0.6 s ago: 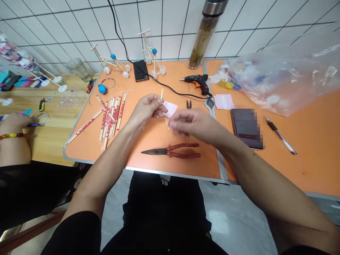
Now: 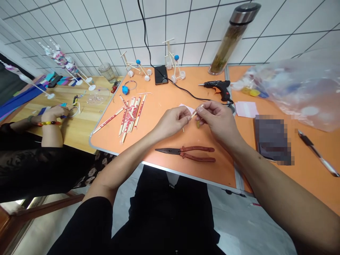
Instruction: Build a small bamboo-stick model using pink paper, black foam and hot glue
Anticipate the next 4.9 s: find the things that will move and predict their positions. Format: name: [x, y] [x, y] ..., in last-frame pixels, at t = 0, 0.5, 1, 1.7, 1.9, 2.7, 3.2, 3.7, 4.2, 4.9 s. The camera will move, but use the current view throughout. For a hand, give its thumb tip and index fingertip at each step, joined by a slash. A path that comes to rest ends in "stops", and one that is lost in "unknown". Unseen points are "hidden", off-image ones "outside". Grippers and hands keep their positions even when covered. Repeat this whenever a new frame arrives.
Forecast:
red-printed clear chopstick wrapper: [108, 121] [111, 116] [116, 105] [179, 98] [184, 99] [193, 94] [199, 103] hidden hidden hidden
long bamboo chopstick: hidden hidden hidden hidden hidden [134, 85] [117, 86] [141, 103] [161, 114] [169, 102]
long bamboo chopstick: hidden hidden hidden hidden hidden [135, 86] [118, 88] [142, 106] [161, 117] [118, 122]
short bamboo stick piece: [197, 111] [193, 118] [202, 116] hidden hidden hidden hidden hidden hidden hidden
short bamboo stick piece: [194, 114] [192, 119] [202, 117] hidden hidden hidden hidden hidden hidden hidden
left hand: [190, 118]/[189, 121] [111, 119]/[107, 121] [119, 106]/[115, 107] [177, 85]/[179, 93] [190, 98]/[190, 108] [107, 78]/[110, 77] [91, 82]/[97, 80] [119, 79]/[126, 88] [141, 94]/[140, 102] [122, 104]/[122, 105]
right hand: [192, 108]/[198, 112] [190, 112]/[196, 114] [195, 113]/[198, 111] [188, 116]/[187, 126] [190, 114]/[188, 125] [216, 100]/[213, 109] [213, 120]/[215, 131] unknown

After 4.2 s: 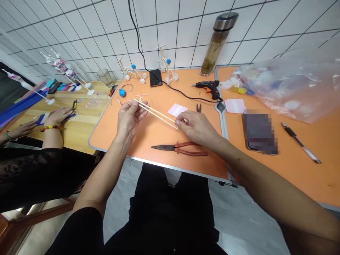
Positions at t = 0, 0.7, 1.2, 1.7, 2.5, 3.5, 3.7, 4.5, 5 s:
long bamboo chopstick: [156, 113] [162, 101] [158, 101] [168, 115] [169, 119] [171, 119] [171, 119] [169, 123] [163, 120]
long bamboo chopstick: [155, 115] [116, 123] stops
short bamboo stick piece: hidden hidden [189, 114] [192, 104] [184, 106] [187, 104] [188, 103] [187, 109] [185, 114]
left hand: [136, 95]/[136, 102] [120, 106]/[120, 107] [154, 73]/[155, 81] [185, 94]/[182, 94] [189, 99]/[189, 99] [196, 104]/[185, 109] [194, 103]/[184, 109] [194, 108]/[185, 113] [186, 117]/[180, 121]
right hand: [178, 121]/[178, 126] [181, 117]/[183, 122] [180, 117]/[179, 118] [189, 99]/[180, 104] [183, 100]/[182, 104] [184, 99]/[187, 105] [188, 98]/[187, 103] [184, 103]/[188, 107] [188, 112]/[189, 116]

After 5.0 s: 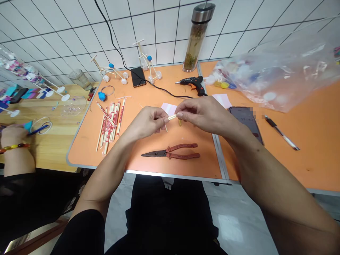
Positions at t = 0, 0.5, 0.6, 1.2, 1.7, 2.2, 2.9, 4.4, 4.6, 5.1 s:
red-handled long-nose pliers: [169, 152] [169, 152] [169, 152] [169, 152] [169, 152] [169, 152] [167, 147] [171, 115] stops
long bamboo chopstick: [150, 125] [146, 122] [146, 119] [151, 81] [148, 82] [137, 81] [135, 81] [167, 90] [170, 91] [169, 94]
short bamboo stick piece: [172, 118] [170, 123] [169, 121] [167, 104] [163, 107] [152, 105] [149, 104] [154, 121] stops
left hand: [174, 120]/[168, 125] [160, 121]/[163, 125] [161, 119]/[163, 123] [163, 98]/[161, 98] [168, 101]/[165, 102] [153, 95]/[153, 96] [150, 96]/[149, 97] [167, 117]/[160, 117] stops
right hand: [175, 115]/[177, 119] [175, 121]/[176, 127] [174, 120]/[176, 126] [168, 109]/[173, 115] [160, 112]/[167, 119] [177, 150]/[176, 145] [175, 148]/[175, 148] [171, 125]/[178, 126] [173, 125]/[176, 126] [175, 122]/[174, 124]

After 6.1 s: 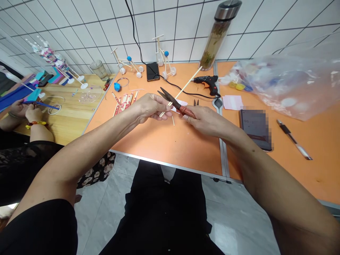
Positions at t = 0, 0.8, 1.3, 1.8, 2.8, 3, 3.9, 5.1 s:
red-handled long-nose pliers: [182, 109] [182, 110] [181, 110] [178, 112] [165, 140] stops
long bamboo chopstick: [182, 91] [182, 91] [182, 91] [179, 93] [186, 80] stops
short bamboo stick piece: [165, 111] [166, 112] [164, 112] [162, 114] [159, 99] [165, 98] [168, 100] [171, 102]
left hand: [175, 110]/[172, 109] [175, 110]/[172, 111] [174, 110]/[171, 111] [170, 112]/[168, 113] [165, 94]/[160, 95] [171, 92]/[166, 94] [173, 95]/[168, 97] [172, 94]/[167, 98]
right hand: [183, 116]/[183, 120] [183, 116]/[183, 119] [181, 117]/[179, 115] [179, 119]/[178, 119] [169, 144]/[172, 139] [169, 148]/[171, 140] [167, 106]/[171, 110] [173, 106]/[175, 112]

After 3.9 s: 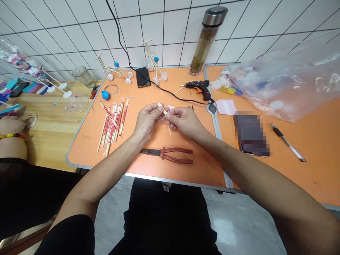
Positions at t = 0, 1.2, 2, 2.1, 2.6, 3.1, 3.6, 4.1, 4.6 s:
short bamboo stick piece: [163, 110] [166, 112] [165, 107] [165, 106] [162, 108] [162, 107] [163, 111] [165, 114] [168, 115]
left hand: [168, 104]/[162, 107] [167, 104]/[162, 108] [169, 105]/[163, 106] [170, 106]/[164, 107] [169, 106]/[164, 109] [169, 105]/[162, 108] [161, 101]/[159, 108] [166, 103]/[161, 110] [172, 111]/[161, 119]
right hand: [162, 115]/[166, 120] [168, 115]/[171, 122] [168, 112]/[170, 117] [167, 112]/[169, 118] [161, 113]/[167, 120] [162, 114]/[168, 120] [162, 118]/[172, 122] [169, 120]/[177, 124] [173, 120]/[179, 124]

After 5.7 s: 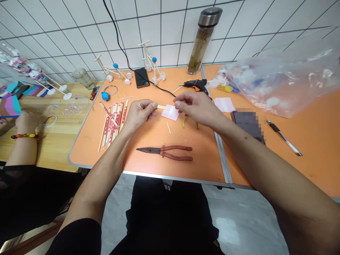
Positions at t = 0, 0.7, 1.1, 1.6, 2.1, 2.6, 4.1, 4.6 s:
black and orange hot glue gun: [197, 85] [197, 85] [197, 85] [197, 85] [197, 85] [197, 85] [198, 85] [201, 76]
short bamboo stick piece: [163, 108] [165, 110] [164, 105] [164, 106] [161, 105] [160, 106] [156, 107] [157, 107]
short bamboo stick piece: [163, 109] [166, 111] [165, 106] [164, 107] [162, 107] [162, 109] [171, 125] [171, 125]
left hand: [162, 101]/[156, 113] [166, 102]/[159, 113] [162, 97]/[160, 107] [163, 100]/[158, 103] [166, 103]/[162, 105] [167, 103]/[162, 110] [157, 98]/[152, 103] [155, 98]/[152, 102]
right hand: [177, 103]/[175, 105] [170, 113]/[172, 117] [170, 111]/[170, 113] [169, 111]/[170, 114] [167, 111]/[168, 114] [167, 112]/[168, 114] [199, 95]/[205, 92] [201, 90]/[203, 87]

